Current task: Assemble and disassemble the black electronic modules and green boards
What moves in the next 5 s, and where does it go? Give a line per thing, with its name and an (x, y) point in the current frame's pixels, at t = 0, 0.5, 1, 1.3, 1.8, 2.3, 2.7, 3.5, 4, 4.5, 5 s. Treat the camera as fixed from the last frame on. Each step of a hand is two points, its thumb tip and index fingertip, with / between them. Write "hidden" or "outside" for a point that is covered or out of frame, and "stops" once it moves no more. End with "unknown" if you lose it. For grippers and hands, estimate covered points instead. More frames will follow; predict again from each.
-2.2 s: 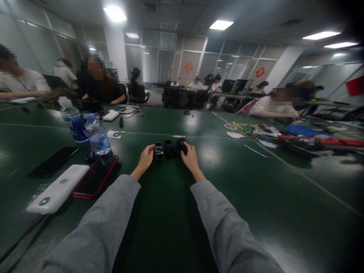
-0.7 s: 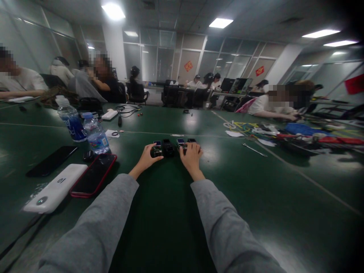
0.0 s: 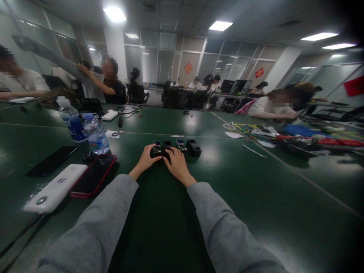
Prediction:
right hand: (166, 158)/(166, 151) (166, 159)/(165, 151) (168, 159)/(166, 151) (168, 159)/(166, 151) (170, 154)/(170, 147) (180, 154)/(180, 150) (169, 156)/(169, 148) (193, 149)/(199, 145) (195, 148)/(197, 146) (188, 149)/(191, 146) (188, 156)/(191, 146)

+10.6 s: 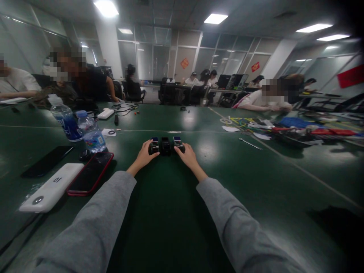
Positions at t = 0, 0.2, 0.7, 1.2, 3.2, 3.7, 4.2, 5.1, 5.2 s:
right hand: (176, 148)/(182, 142) (177, 150)/(180, 143) (186, 151)/(184, 143) (178, 147)/(185, 139) unknown

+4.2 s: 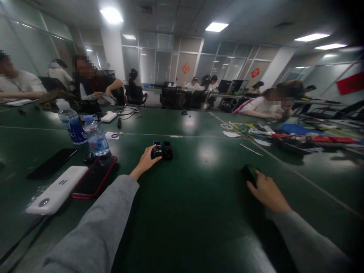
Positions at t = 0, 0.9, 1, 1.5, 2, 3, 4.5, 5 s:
green board in black case: hidden (177, 151) (178, 151) (176, 179) (170, 183) stops

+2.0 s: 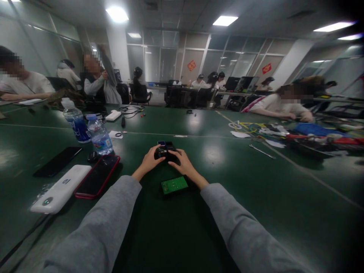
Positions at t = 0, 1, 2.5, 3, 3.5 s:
black module casing: (171, 151) (179, 150) hidden hidden hidden
circuit module with small screen: (161, 150) (161, 150) (161, 151) (164, 150) (172, 154)
right hand: (170, 163)/(170, 152) (182, 153)/(183, 149) unknown

